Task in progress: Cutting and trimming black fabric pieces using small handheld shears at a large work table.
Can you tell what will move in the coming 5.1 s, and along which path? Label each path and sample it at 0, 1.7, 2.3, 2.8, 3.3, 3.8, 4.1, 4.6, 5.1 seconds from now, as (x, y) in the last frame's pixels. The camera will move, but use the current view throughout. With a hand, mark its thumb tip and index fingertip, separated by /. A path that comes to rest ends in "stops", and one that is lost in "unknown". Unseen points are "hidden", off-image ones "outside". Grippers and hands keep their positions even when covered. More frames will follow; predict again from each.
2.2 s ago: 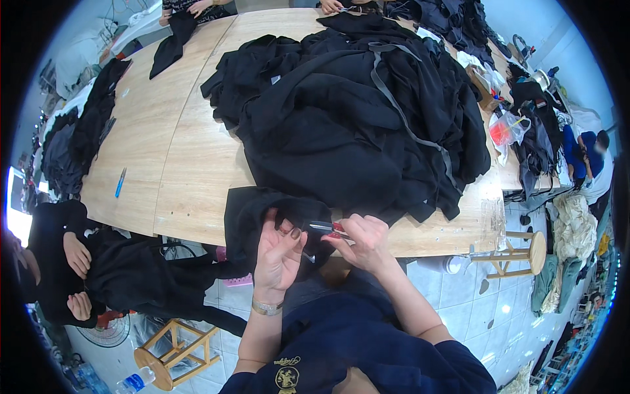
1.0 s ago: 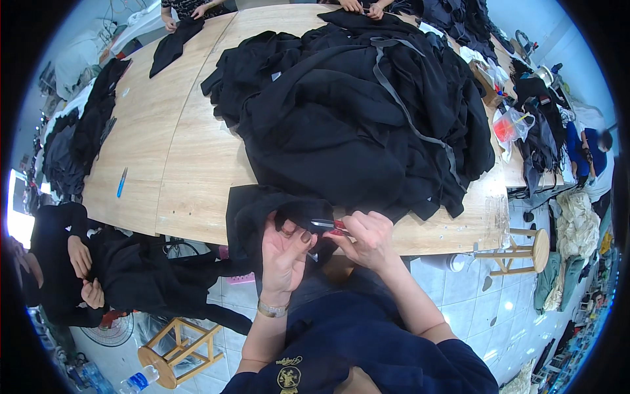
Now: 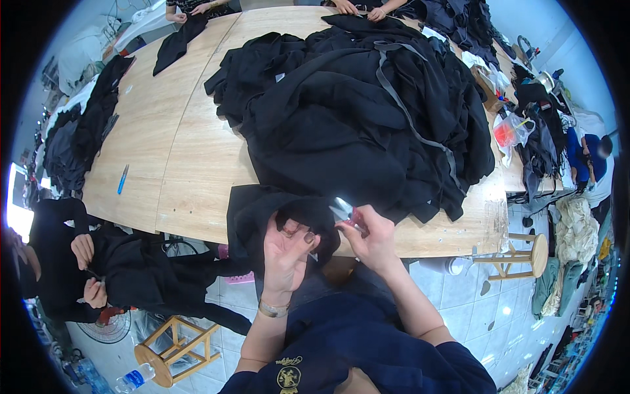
red-handled thread snips: (349, 218) (340, 213) (326, 223) (337, 215) (353, 207) (367, 203) (345, 226) (339, 229) (361, 209)
left hand: (309, 239)/(284, 202) (310, 227)/(293, 207) (312, 228)/(296, 213) (311, 222)/(296, 207) (305, 221)/(298, 210) (307, 220)/(300, 211) (299, 218)/(296, 211) (301, 219)/(298, 210) (307, 219)/(297, 207)
right hand: (336, 227)/(350, 224) (325, 224)/(329, 219) (328, 228)/(328, 218) (329, 224)/(330, 216) (337, 220)/(334, 219) (353, 213)/(347, 216) (335, 235)/(349, 228) (333, 238)/(348, 230) (343, 220)/(352, 219)

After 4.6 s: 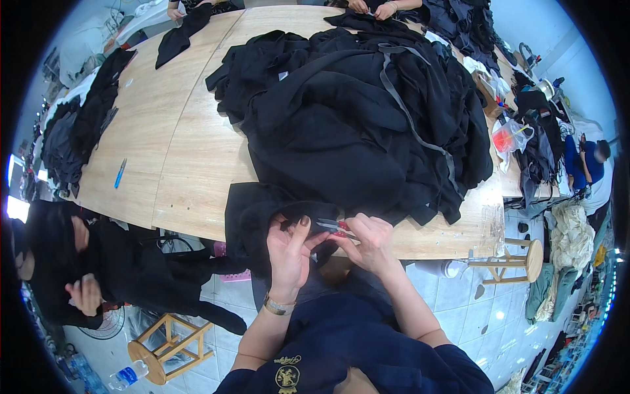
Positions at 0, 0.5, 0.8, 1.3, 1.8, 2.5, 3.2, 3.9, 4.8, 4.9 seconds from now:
red-handled thread snips: (339, 229) (361, 210) (327, 227) (345, 223) (339, 226) (351, 213) (334, 215) (338, 228) (340, 202) (358, 189)
right hand: (332, 238)/(347, 230) (343, 220)/(352, 219) (323, 228)/(329, 215) (333, 232)/(345, 226) (331, 236)/(345, 230) (336, 225)/(349, 226) (326, 219)/(331, 210) (331, 238)/(349, 231) (329, 206)/(329, 205) (345, 191)/(339, 195)

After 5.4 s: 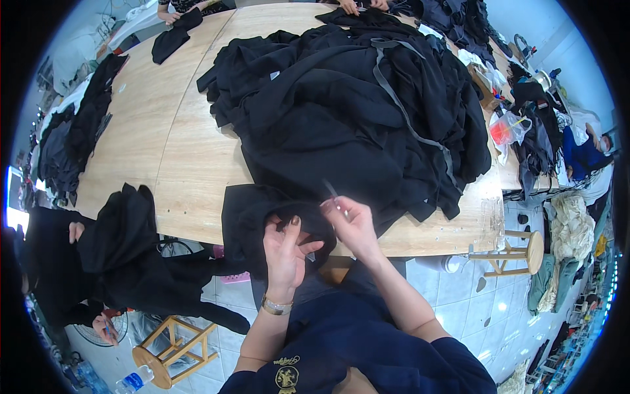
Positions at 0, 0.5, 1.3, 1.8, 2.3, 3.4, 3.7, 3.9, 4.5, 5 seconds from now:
red-handled thread snips: (337, 200) (330, 218) (347, 208) (330, 220) (346, 207) (333, 216) (340, 213) (336, 224) (337, 224) (350, 196)
right hand: (325, 207)/(320, 211) (324, 218)/(325, 206) (331, 213)/(331, 208) (328, 219)/(332, 207) (334, 212)/(337, 209) (327, 221)/(330, 214) (335, 218)/(341, 218) (328, 233)/(346, 228) (329, 233)/(348, 227) (336, 206)/(339, 202)

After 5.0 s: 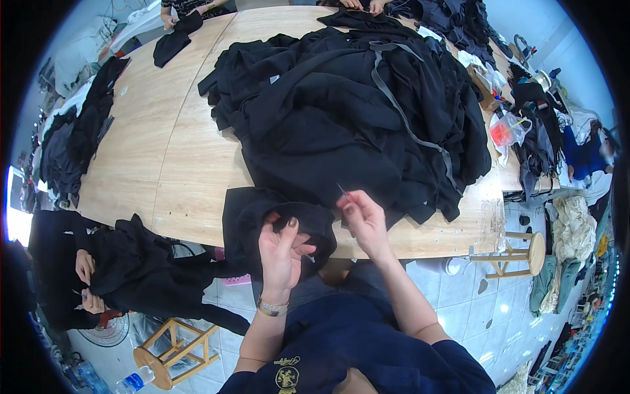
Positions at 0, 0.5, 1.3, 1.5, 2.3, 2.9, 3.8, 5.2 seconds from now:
red-handled thread snips: (348, 199) (355, 176) (352, 185) (355, 185) (353, 186) (355, 187) (371, 192) (358, 194)
black fabric piece with white label: (265, 214) (294, 227) (285, 234) (286, 232) (281, 231) (280, 225) (283, 224) (272, 227)
left hand: (291, 221)/(283, 209) (275, 225)/(262, 214) (244, 208)/(251, 215) (264, 234)/(259, 251) (231, 225)/(253, 226) (305, 260)/(325, 272) (268, 242)/(290, 248) (208, 237)/(227, 221)
right hand: (334, 209)/(337, 204) (347, 179)/(346, 190) (343, 188)/(347, 205) (347, 186)/(351, 203) (347, 189)/(344, 203) (347, 187)/(350, 203) (364, 193)/(363, 208) (352, 205)/(351, 205)

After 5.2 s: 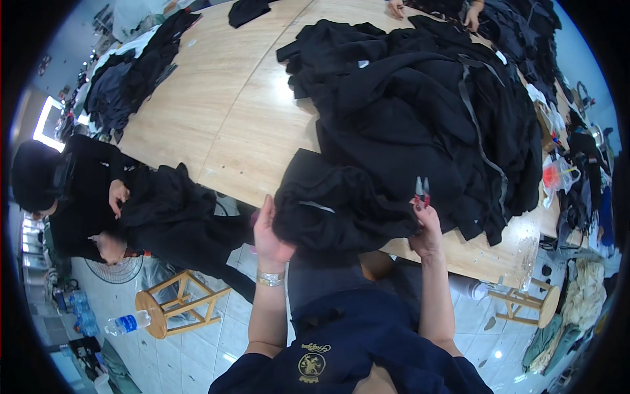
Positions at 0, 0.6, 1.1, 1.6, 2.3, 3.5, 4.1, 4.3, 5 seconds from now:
red-handled thread snips: (423, 196) (463, 207) (433, 215) (436, 219) (375, 213) (370, 221) (403, 221) (405, 226) (365, 216)
black fabric piece with white label: (335, 205) (298, 198) (326, 216) (327, 213) (322, 208) (331, 209) (345, 213) (344, 211) (328, 204)
left hand: (265, 199)/(290, 188) (181, 219)/(171, 214) (317, 272)/(292, 252) (329, 265)/(321, 244) (345, 215)/(333, 216) (341, 204)/(346, 219) (323, 201)/(329, 200) (322, 201)/(326, 199) (327, 205)/(347, 197)
right hand: (415, 205)/(413, 205) (441, 190)/(452, 193) (422, 212)/(426, 219) (424, 216)/(431, 221) (366, 221)/(372, 209) (362, 225)/(377, 226) (386, 230)/(403, 218) (388, 231)/(403, 225) (353, 224)/(368, 214)

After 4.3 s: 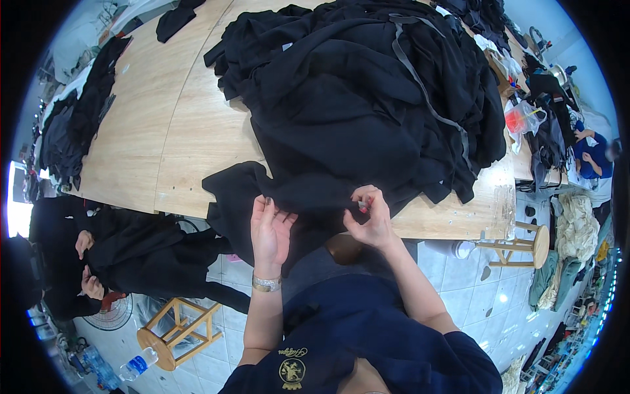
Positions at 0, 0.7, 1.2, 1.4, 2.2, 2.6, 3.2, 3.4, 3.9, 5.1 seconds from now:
red-handled thread snips: (363, 204) (318, 203) (348, 175) (346, 177) (356, 193) (360, 190) (367, 187) (362, 182) (347, 172) (346, 177)
black fabric piece with white label: (295, 204) (276, 201) (280, 198) (281, 198) (287, 208) (282, 212) (274, 202) (281, 221) (278, 215) (281, 213)
left hand: (269, 200)/(273, 196) (274, 202)/(294, 189) (302, 207)/(288, 189) (312, 211)/(305, 190) (288, 205)/(282, 196) (243, 166)/(232, 165) (222, 219)/(223, 221) (250, 245)/(247, 254) (302, 245)/(300, 240) (244, 212)/(254, 201)
right hand: (347, 212)/(361, 203) (308, 214)/(319, 202) (324, 196)/(337, 186) (324, 194)/(332, 186) (341, 202)/(351, 198) (347, 196)/(356, 193) (351, 197)/(359, 193) (348, 193)/(355, 189) (322, 184)/(342, 179) (335, 188)/(338, 169)

